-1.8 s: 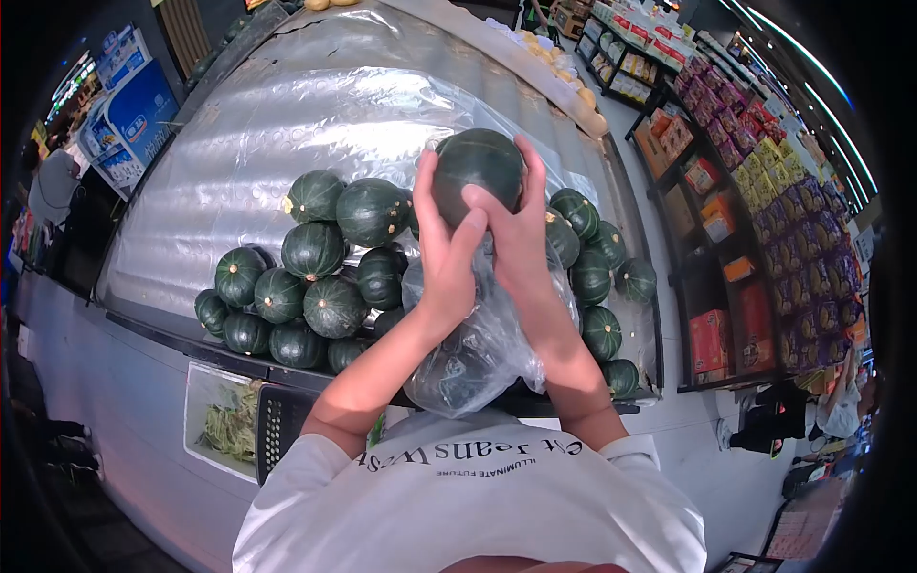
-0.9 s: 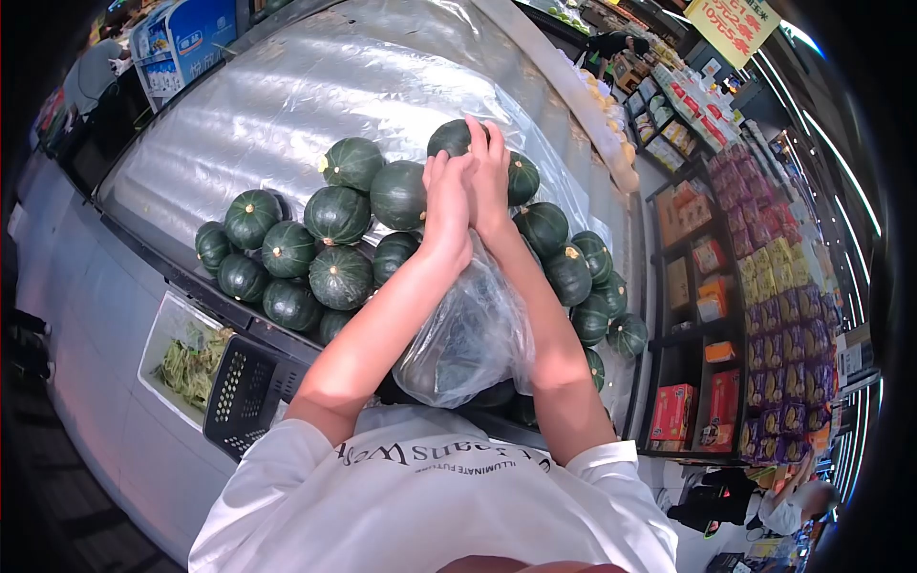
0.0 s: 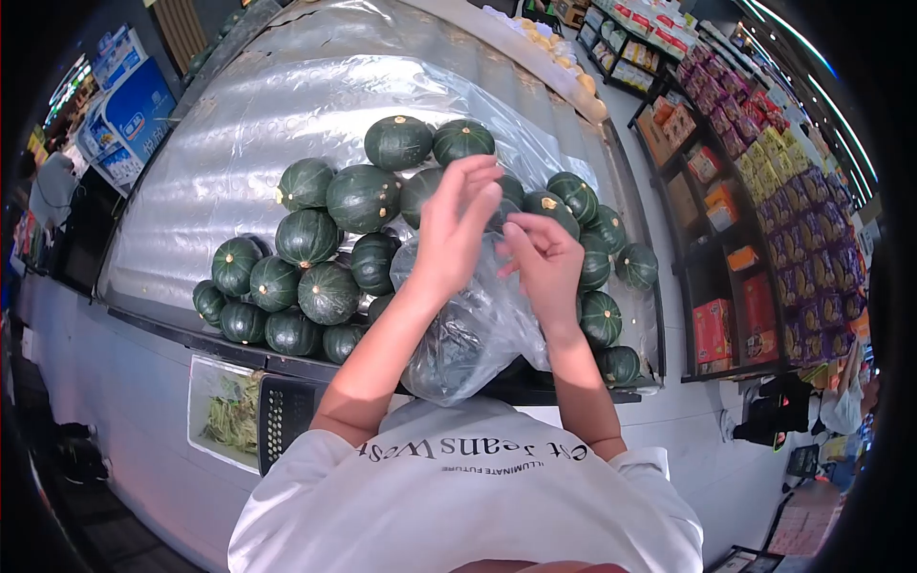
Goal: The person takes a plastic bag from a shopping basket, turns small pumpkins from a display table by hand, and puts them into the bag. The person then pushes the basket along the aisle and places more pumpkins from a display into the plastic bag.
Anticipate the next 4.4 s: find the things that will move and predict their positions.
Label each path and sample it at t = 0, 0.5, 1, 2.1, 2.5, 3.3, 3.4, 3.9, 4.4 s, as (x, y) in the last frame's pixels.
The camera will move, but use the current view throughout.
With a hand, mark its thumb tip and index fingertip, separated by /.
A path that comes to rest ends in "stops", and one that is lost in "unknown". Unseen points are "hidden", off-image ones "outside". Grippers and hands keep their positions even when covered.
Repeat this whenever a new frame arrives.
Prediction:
dark green pumpkin: hidden hidden hidden (444, 289) (439, 283) (437, 277) (442, 276) (477, 269) (494, 253)
clear plastic bag: (470, 322) (469, 300) (486, 313) (477, 317) (464, 314) (479, 361) stops
left hand: (495, 187)/(495, 161) (542, 279)/(545, 252) (519, 228)/(517, 233) (399, 252)/(398, 234) (380, 277)/(366, 248) (444, 320)/(409, 235) (451, 322)/(412, 234) (495, 297)/(435, 233) (502, 282)/(447, 207)
right hand: (511, 226)/(504, 224) (501, 290)/(502, 266) (483, 321)/(487, 311) (454, 315)/(470, 275) (443, 307)/(470, 254) (441, 319)/(469, 234) (444, 320)/(473, 232) (464, 314)/(521, 237) (470, 293)/(540, 228)

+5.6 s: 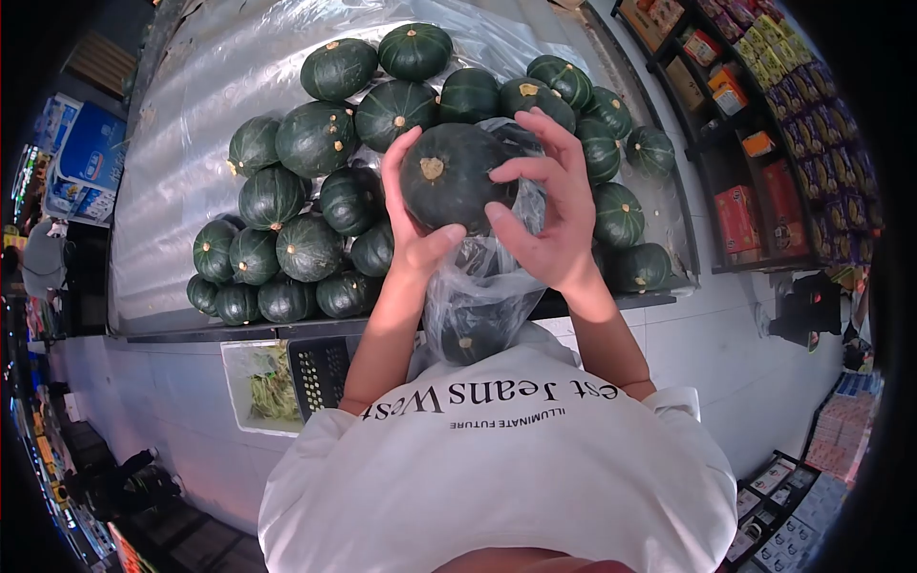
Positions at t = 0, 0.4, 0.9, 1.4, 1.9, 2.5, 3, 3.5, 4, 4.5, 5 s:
dark green pumpkin: (457, 179) (458, 181) (455, 185) (456, 184) (449, 184) (449, 178) (457, 179) (455, 179) (446, 167) (444, 147) (456, 143)
left hand: (460, 227)/(413, 127) (464, 231)/(415, 128) (465, 235)/(410, 132) (469, 239)/(409, 131) (456, 235)/(400, 132) (471, 238)/(402, 132) (493, 234)/(416, 138) (495, 232)/(411, 135) (429, 197)/(399, 125) (400, 158)/(426, 132) (431, 159)/(428, 142)
right hand: (492, 212)/(495, 174) (497, 214)/(501, 182) (493, 223)/(500, 184) (492, 228)/(497, 199) (478, 233)/(498, 192) (485, 247)/(511, 153) (461, 250)/(469, 204) (508, 234)/(521, 156) (461, 220)/(509, 118) (459, 193)/(507, 92) (470, 184)/(515, 99)

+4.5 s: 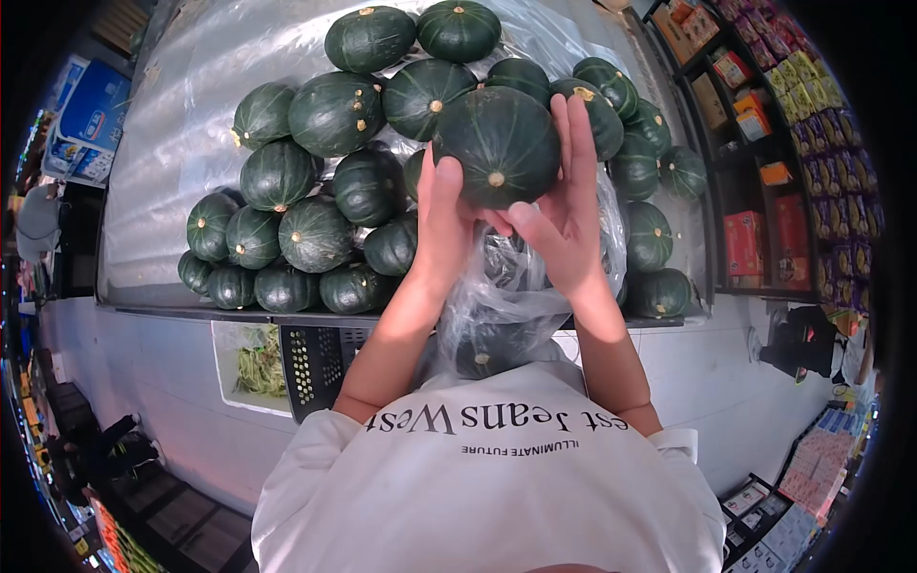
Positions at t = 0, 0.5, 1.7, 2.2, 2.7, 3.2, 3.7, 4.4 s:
dark green pumpkin: (496, 148) (508, 145) (463, 141) (267, 41) (266, 49) (277, 66) stops
left hand: (442, 153)/(469, 124) (479, 159)/(471, 136) (449, 172)/(372, 95) (195, 57)/(205, 52) (240, 26)/(231, 41) (257, 65)/(218, 77) (299, 100)/(253, 86) (484, 181)/(488, 104)
right hand: (509, 206)/(576, 97) (519, 195)/(577, 105) (448, 204)/(499, 65) (261, 89)/outside (278, 70)/(266, 13) (307, 53)/outside (497, 101)/(484, 52) (473, 226)/(465, 131)

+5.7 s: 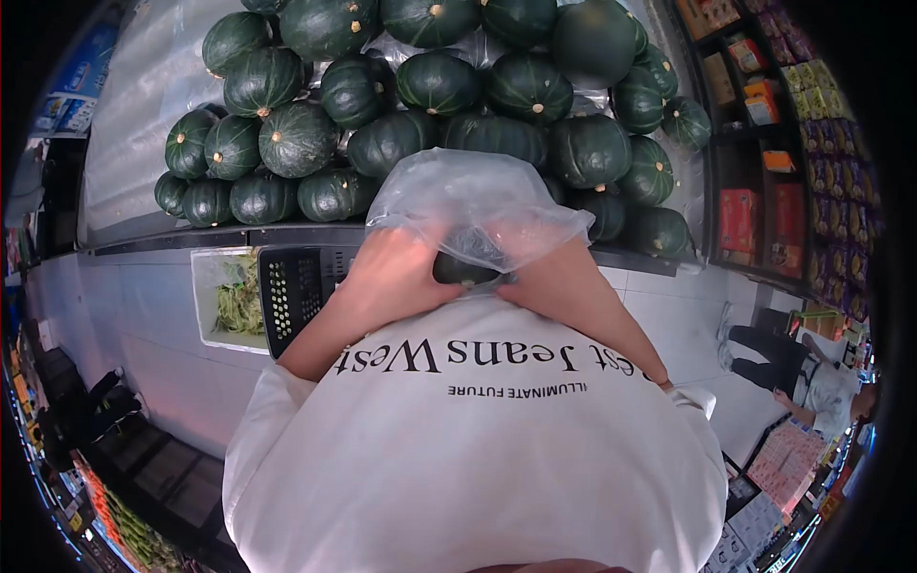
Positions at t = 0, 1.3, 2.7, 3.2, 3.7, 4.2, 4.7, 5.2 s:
dark green pumpkin: (466, 261) (565, 16) (544, 29) (580, 28) (595, 32) (602, 30) (568, 36) (527, 24)
clear plastic bag: (473, 212) (536, 45) (573, 125) (547, 111) (542, 111) (540, 118) (538, 135) (533, 132)
left hand: (457, 291)/(450, 215) outside/(551, 4) outside (528, 43)/(520, 3) (539, 51)/(532, 9) (541, 54)/(535, 15) (558, 61)/outside (495, 12)/(488, 8)
right hand: (507, 283)/(487, 226) (545, 33)/outside (494, 79)/(605, 14) (591, 58)/(582, 25) (662, 66)/(573, 23) (677, 67)/(570, 21) (645, 63)/(563, 22) (602, 51)/(547, 25)

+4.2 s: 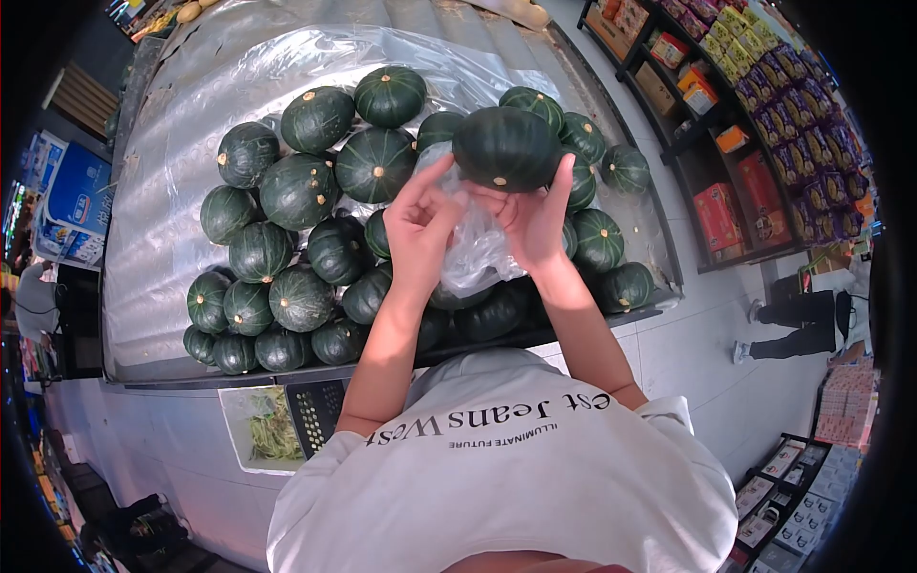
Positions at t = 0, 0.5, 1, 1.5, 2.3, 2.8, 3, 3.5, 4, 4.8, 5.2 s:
dark green pumpkin: (506, 148) (478, 172) (447, 168) (446, 169) (446, 172) (450, 207) (446, 206) (446, 206) (447, 191) (472, 66) (466, 62)
clear plastic bag: (480, 246) (482, 261) (480, 258) (481, 254) (481, 254) (492, 260) (493, 262) (495, 262) (508, 265) (489, 125) (491, 114)
left hand: (463, 196)/(449, 159) (473, 204)/(422, 138) (418, 171)/(415, 162) (414, 168)/(416, 161) (397, 176)/(407, 149) (395, 177)/(389, 157) (386, 177)/(402, 161) (386, 176)/(412, 165) (376, 185)/(408, 156) (448, 25)/(454, 39) (492, 58)/(448, 45)
right hand: (574, 154)/(480, 147) (550, 160)/(473, 156) (510, 170)/(466, 156) (500, 170)/(467, 154) (492, 187)/(471, 151) (447, 261)/(478, 155) (440, 273)/(477, 156) (438, 268)/(474, 157) (442, 255)/(475, 138) (460, 110)/(471, 69) (463, 89)/(489, 63)

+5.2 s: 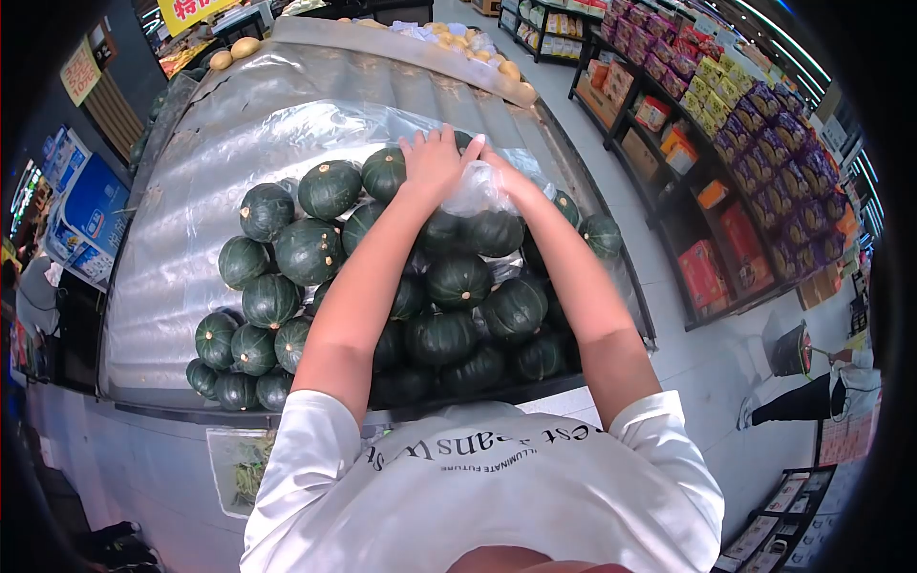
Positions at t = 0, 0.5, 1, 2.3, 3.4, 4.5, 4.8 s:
dark green pumpkin: (457, 145) (467, 152) (462, 146) (469, 162) (486, 179) (466, 191) (466, 191)
clear plastic bag: (479, 192) (479, 197) (482, 189) (493, 195) (598, 245) (557, 208) (561, 206)
dark green pumpkin: hidden hidden hidden (576, 173) (576, 173) (550, 163) (551, 163)
left hand: (478, 143)/(443, 129) (461, 151)/(428, 130) (459, 170)/(435, 149) (467, 177)/(471, 135) (529, 183)/(506, 158) (560, 184)/(536, 167) (567, 182)/(540, 174)
right hand: (454, 170)/(479, 144) (458, 181)/(478, 133) (460, 166)/(473, 131) (465, 173)/(465, 153) (600, 212)/(597, 210) (554, 180)/(558, 145) (557, 170)/(558, 148)

